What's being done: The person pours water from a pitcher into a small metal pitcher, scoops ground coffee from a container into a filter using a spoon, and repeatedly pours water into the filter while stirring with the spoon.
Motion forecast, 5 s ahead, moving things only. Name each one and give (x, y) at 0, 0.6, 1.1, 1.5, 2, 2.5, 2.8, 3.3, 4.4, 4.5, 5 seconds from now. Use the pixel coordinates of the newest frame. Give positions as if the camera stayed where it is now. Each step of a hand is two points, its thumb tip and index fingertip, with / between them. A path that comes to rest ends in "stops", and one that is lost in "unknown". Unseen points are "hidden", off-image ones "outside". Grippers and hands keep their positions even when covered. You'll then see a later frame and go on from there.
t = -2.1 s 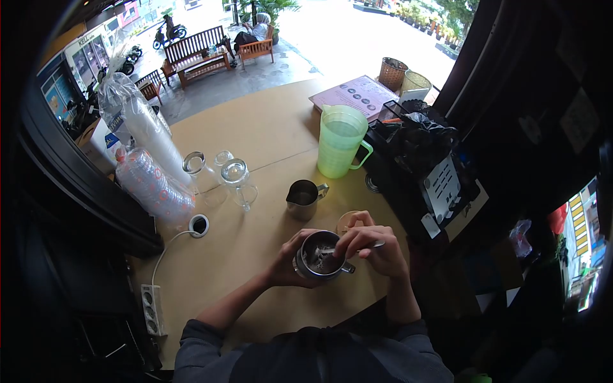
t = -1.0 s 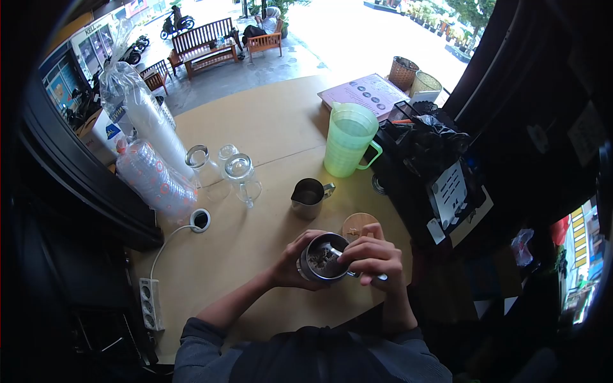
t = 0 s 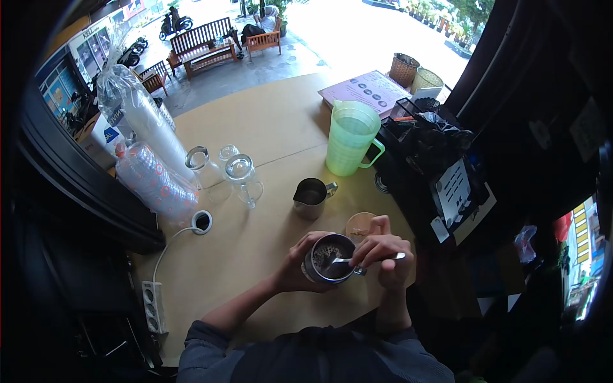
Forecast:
small metal pitcher: (310, 198) (310, 198) (304, 207) (296, 220) (296, 221) (300, 222) (305, 216) (319, 219) stops
left hand: (336, 286)/(332, 237) (296, 215)/(299, 171) (317, 221)/(299, 190) (304, 231)/(283, 207) (287, 191)/(301, 194) (284, 190)/(298, 192) (285, 177)/(300, 179) (296, 174)/(312, 176) (291, 175)/(308, 175) (292, 175)/(309, 175) (297, 175)/(313, 175)
right hand: (385, 272)/(361, 262) (390, 268)/(363, 262) (388, 271)/(360, 263) (388, 275)/(361, 265) (389, 274)/(362, 266) (401, 273)/(370, 263) (404, 271)/(373, 261) (404, 269)/(375, 261) (401, 276)/(370, 263) (391, 281)/(363, 268) (393, 283)/(366, 271)

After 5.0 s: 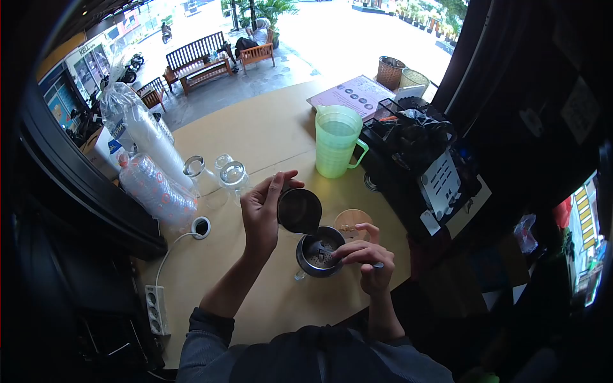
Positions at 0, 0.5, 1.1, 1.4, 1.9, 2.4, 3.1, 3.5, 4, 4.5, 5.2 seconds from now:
metal spoon: (343, 256) (348, 257) (346, 250) (355, 249) (356, 254) (354, 249) (355, 249) (359, 252) stops
small metal pitcher: (299, 211) (281, 209) (277, 224) (279, 222) (279, 222) (279, 221) (286, 204) (300, 208) stops
left hand: (278, 173)/(295, 173) (258, 180)/(272, 178) (259, 201)/(270, 199) (258, 205)/(263, 205) (254, 209)/(262, 208) (262, 200)/(276, 204) (259, 173)/(281, 176) (274, 176)/(297, 180) (279, 178)/(301, 184) (278, 180)/(299, 185) (276, 180)/(296, 185)
right hand: (372, 268)/(349, 260) (371, 272)/(349, 260) (362, 261)/(346, 253) (379, 256)/(362, 252) (385, 254)/(369, 253) (382, 249)/(368, 247) (386, 251)/(371, 248) (391, 253)/(375, 251) (393, 253)/(376, 251) (390, 259)/(375, 254) (379, 258)/(371, 255)

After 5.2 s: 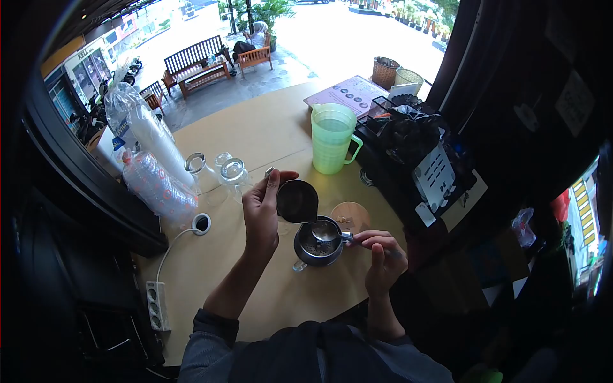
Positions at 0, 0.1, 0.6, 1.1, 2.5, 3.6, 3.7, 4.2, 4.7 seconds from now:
metal spoon: (354, 240) (355, 240) (341, 248) (338, 244) (338, 250) stops
small metal pitcher: (296, 202) (295, 202) (271, 204) (268, 220) stops
round wooden lid: (351, 218) (351, 218) (351, 218) (351, 218) (368, 227) (374, 222) (372, 222) (392, 210) (398, 231)
glass jar of ground coffee: hidden hidden hidden hidden (367, 246) (371, 241) (369, 240) (374, 232) (375, 231)
left hand: (273, 170)/(292, 175) (273, 170)/(293, 175) (246, 180)/(262, 182) (248, 199)/(261, 201) (376, 254)/(349, 237) (380, 245)/(358, 219) stops
right hand: (373, 243)/(366, 241) (372, 243)/(365, 242) (339, 258)/(342, 250) (343, 252)/(339, 247) (357, 248)/(369, 210) (366, 244)/(377, 213) (365, 244)/(377, 212) (379, 226)/(402, 191) (384, 243)/(411, 217)

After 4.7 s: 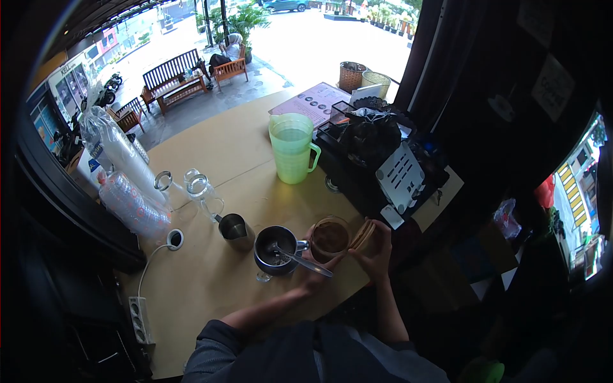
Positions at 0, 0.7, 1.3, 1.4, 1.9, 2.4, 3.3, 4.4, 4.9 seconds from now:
metal spoon: (299, 259) (299, 259) (299, 259) (299, 259) (299, 259) (295, 258) (349, 230) (332, 232) (340, 231)
steel coffee filter cup: (276, 250) (276, 250) (276, 250) (276, 250) (276, 250) (276, 250) (278, 248) (290, 237) (290, 237)
round wooden lid: (362, 236) (349, 227) (329, 199) stops
glass jar of ground coffee: (329, 238) (319, 235) (318, 234) (318, 234) (330, 226) stops
left hand: (347, 256)/(315, 225) (337, 250)/(301, 225) (334, 250)/(303, 230) (336, 252)/(309, 234) (344, 251)/(309, 225) (300, 328)/(313, 301) (287, 274)/(282, 231) (305, 254)/(286, 220) (306, 254)/(286, 218)
right hand: (348, 249)/(375, 221) (341, 240)/(359, 221) (342, 228)/(343, 223) (345, 225)/(344, 220) (342, 271)/(346, 238) (299, 272)/(291, 264) (368, 232)/(360, 230) (332, 226)/(337, 226) (347, 223)/(345, 227)

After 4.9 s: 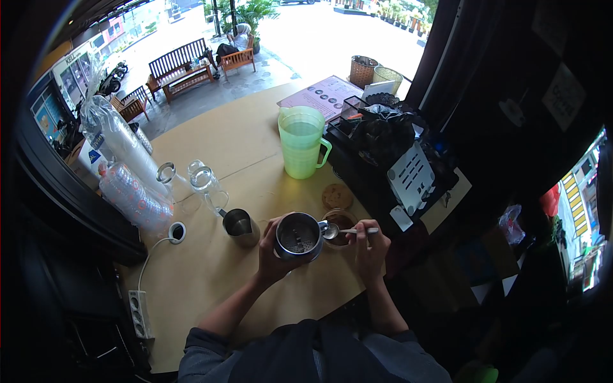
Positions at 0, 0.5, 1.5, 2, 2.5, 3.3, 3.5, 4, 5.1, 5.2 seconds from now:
metal spoon: (349, 231) (381, 224) (327, 242) (335, 239) (335, 238) (331, 238) (332, 238) (331, 239) (329, 237) (321, 241)
small metal pitcher: (240, 227) (240, 227) (239, 227) (241, 226) (243, 209) (253, 208) (257, 207) (263, 205) stops
left hand: (313, 255)/(294, 217) (313, 255)/(292, 217) (259, 240)/(227, 221) (262, 236)/(241, 218) (269, 225)/(240, 195) (236, 220)/(241, 191) (242, 221)/(246, 190) (259, 225)/(251, 185) (272, 224)/(254, 182) (269, 223)/(253, 182)
right hand: (358, 224)/(355, 228) (412, 222)/(402, 225) (319, 243)/(324, 245) (331, 237)/(334, 238) (334, 234)/(334, 236) (334, 233)/(335, 235) (334, 234)/(335, 236) (334, 234)/(335, 236) (332, 232)/(334, 232) (320, 239)/(325, 236)

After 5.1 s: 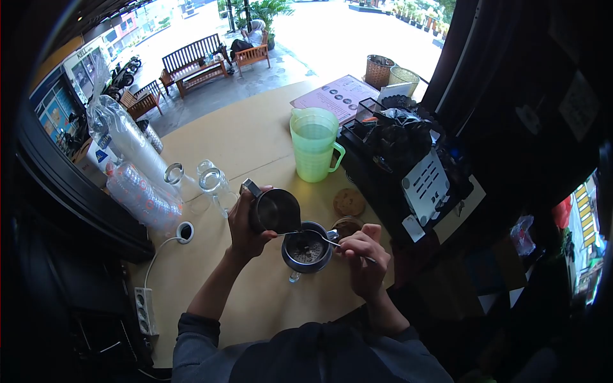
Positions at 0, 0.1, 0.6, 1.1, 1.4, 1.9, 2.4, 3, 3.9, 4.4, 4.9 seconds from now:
metal spoon: (338, 246) (330, 249) (328, 246) (331, 240) (326, 240) (329, 240) (333, 242) (330, 241) (318, 249) (329, 250) (329, 254)
left hand: (279, 235)/(262, 189) (276, 235)/(261, 188) (270, 233)/(259, 189) (277, 235)/(263, 190) (274, 235)/(262, 190) (279, 238)/(265, 192) (267, 240)/(260, 192) (282, 244)/(265, 197) (268, 238)/(260, 192) (280, 236)/(265, 189) (295, 239)/(273, 190)
right hand: (341, 247)/(342, 247) (328, 252)/(334, 250) (321, 258)/(326, 248) (323, 255)/(328, 242) (321, 256)/(327, 244) (324, 257)/(328, 244) (329, 257)/(333, 243) (328, 249)/(333, 240) (309, 267)/(316, 254) (318, 272)/(321, 256) (320, 275)/(324, 256)

